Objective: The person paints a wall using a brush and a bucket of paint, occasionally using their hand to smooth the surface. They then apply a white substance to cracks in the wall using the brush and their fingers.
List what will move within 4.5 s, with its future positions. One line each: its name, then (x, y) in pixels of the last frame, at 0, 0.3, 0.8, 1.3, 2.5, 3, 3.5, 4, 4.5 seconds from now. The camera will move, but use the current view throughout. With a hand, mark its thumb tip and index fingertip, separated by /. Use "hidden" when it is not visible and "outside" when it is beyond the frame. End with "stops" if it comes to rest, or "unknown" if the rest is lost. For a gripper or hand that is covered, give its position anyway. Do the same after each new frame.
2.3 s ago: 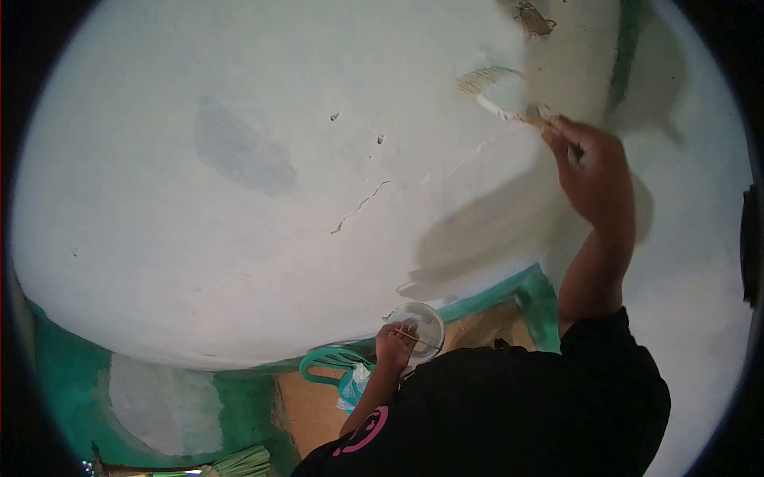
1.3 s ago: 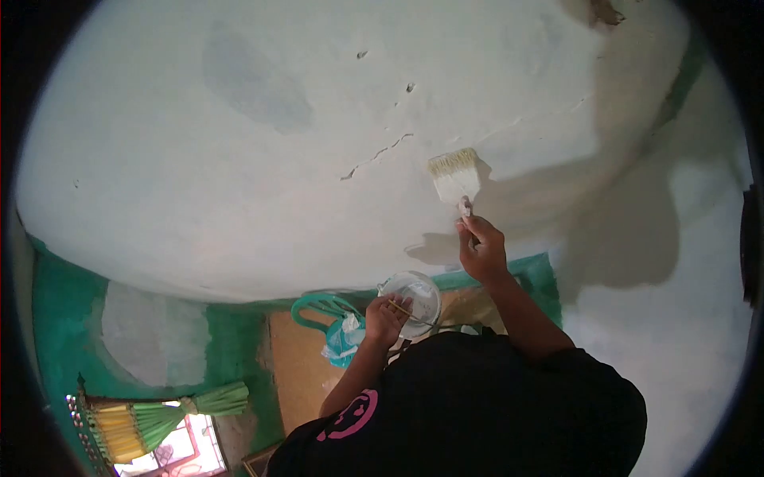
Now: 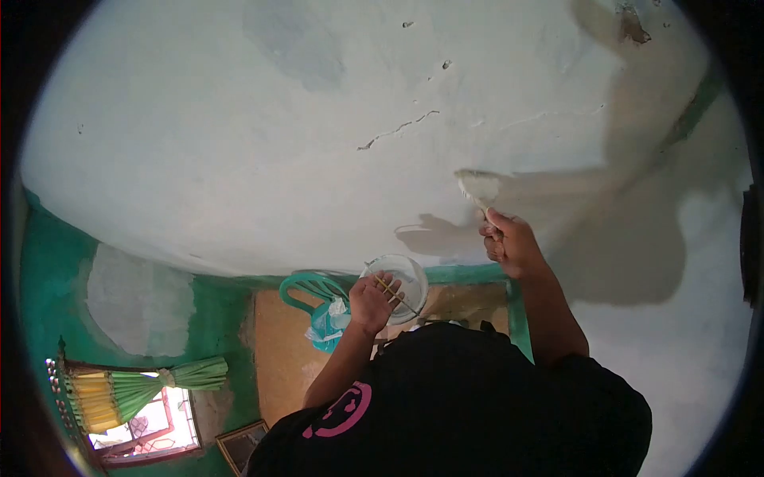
wide paintbrush with red-tipped handle: (482, 198) (471, 208) (472, 238) (487, 220) (497, 195) (480, 223) (470, 243) (494, 190) (499, 171)
right hand: (489, 214)/(480, 224) (476, 226)/(464, 236) (473, 246)/(467, 257) (489, 234)/(481, 244) (499, 218)/(484, 226) (481, 235)/(475, 247) (471, 248)/(466, 256) (496, 212)/(485, 221) (511, 193)/(497, 204)

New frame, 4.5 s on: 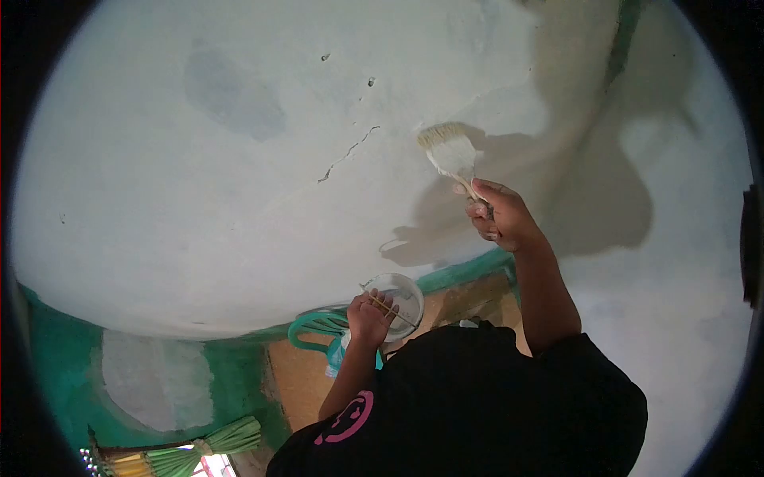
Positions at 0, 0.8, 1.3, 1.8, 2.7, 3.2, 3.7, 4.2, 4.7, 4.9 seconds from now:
wide paintbrush with red-tipped handle: (457, 165) (473, 154) (467, 173) (467, 245) (458, 167) (455, 226) (455, 206) (489, 132) (475, 220) (491, 166)
right hand: (475, 184)/(464, 198) (481, 184)/(467, 186) (486, 197)/(475, 201) (467, 252)/(464, 261) (475, 201)/(464, 209) (460, 241)/(462, 233) (470, 226)/(469, 214) (511, 182)/(497, 185) (490, 228)/(479, 223) (515, 192)/(500, 188)

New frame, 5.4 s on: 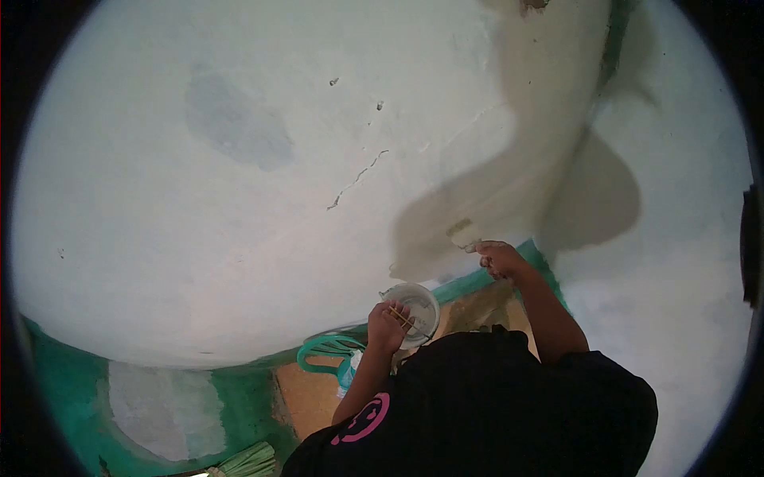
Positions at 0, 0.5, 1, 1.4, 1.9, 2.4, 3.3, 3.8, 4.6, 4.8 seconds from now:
wide paintbrush with red-tipped handle: (470, 241) (446, 221) (445, 176) (440, 248) (411, 224) (409, 192) (454, 216) (483, 163) (477, 192) (472, 234)
right hand: (478, 247)/(474, 249) (457, 243)/(451, 242) (456, 211)/(451, 216) (437, 251)/(435, 256) (419, 250)/(417, 248) (425, 221)/(425, 232) (453, 240)/(455, 243) (477, 205)/(476, 203) (475, 230)/(478, 228) (470, 251)/(475, 248)

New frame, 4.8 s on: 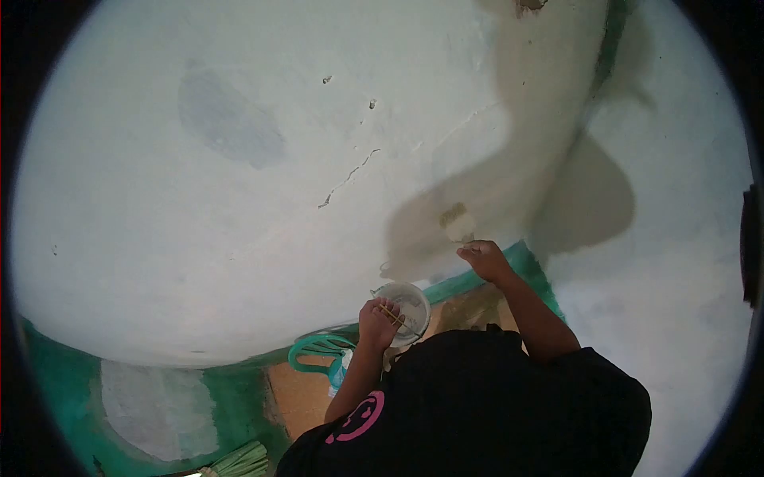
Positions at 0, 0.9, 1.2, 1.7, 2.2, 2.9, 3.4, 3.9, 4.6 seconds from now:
wide paintbrush with red-tipped handle: (462, 231) (470, 199) (470, 160) (484, 165) (497, 163) (443, 224) (446, 149) (451, 157) (442, 173)
right hand: (460, 248)/(465, 246) (479, 219)/(473, 230) (480, 187)/(470, 195) (551, 191)/(490, 159) (504, 150)/(496, 145) (450, 229)/(442, 215) (453, 172)/(447, 161) (457, 174)/(445, 157) (452, 186)/(448, 177)

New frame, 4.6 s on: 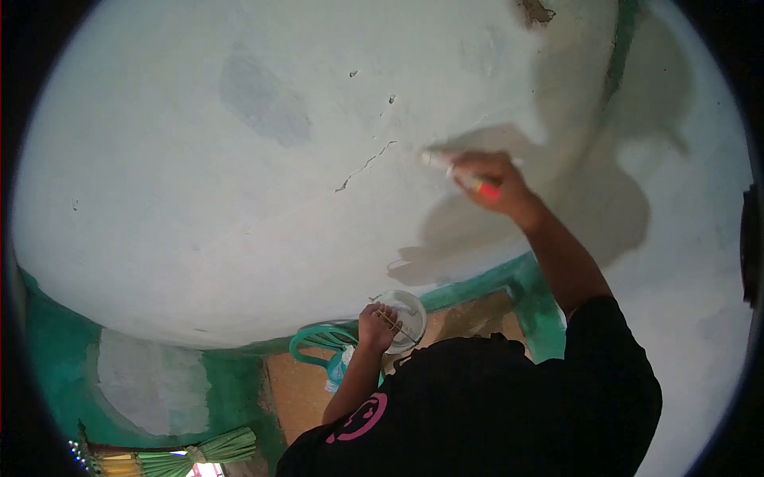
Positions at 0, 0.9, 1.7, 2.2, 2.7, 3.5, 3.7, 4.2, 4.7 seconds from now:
wide paintbrush with red-tipped handle: (451, 168) (464, 130) (479, 136) (481, 148) (464, 225) (449, 245) (450, 203) (448, 236) (440, 163)
right hand: (460, 182)/(456, 171) (462, 155)/(460, 146) (481, 151)/(483, 150) (488, 166)/(485, 156) (465, 239)/(465, 237) (448, 253)/(446, 247) (453, 218)/(453, 209) (444, 249)/(442, 243) (441, 188)/(446, 183)

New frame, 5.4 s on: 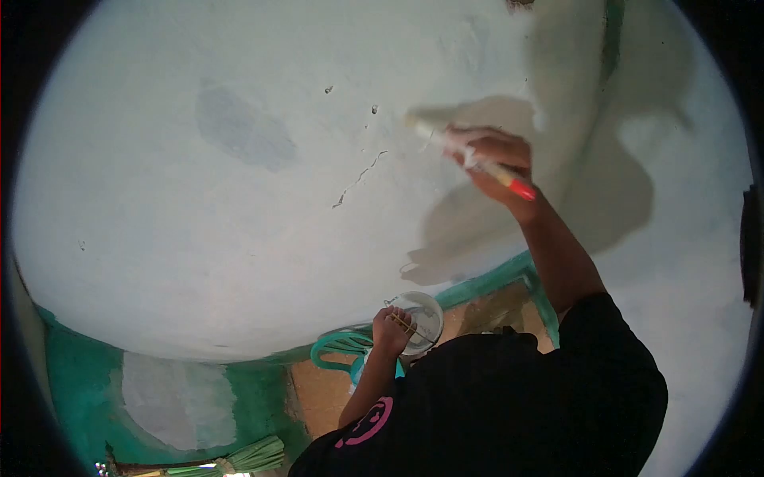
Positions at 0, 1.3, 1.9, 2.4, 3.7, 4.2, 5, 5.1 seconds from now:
wide paintbrush with red-tipped handle: (457, 145) (475, 195) (507, 131) (481, 209) (473, 198) (486, 154) (503, 123) (514, 119)
right hand: (453, 162)/(465, 160) (473, 199)/(475, 193) (496, 139)/(500, 131) (475, 210)/(476, 200) (472, 201)/(472, 191) (478, 167)/(480, 157) (490, 143)/(491, 136) (497, 132)/(500, 127)

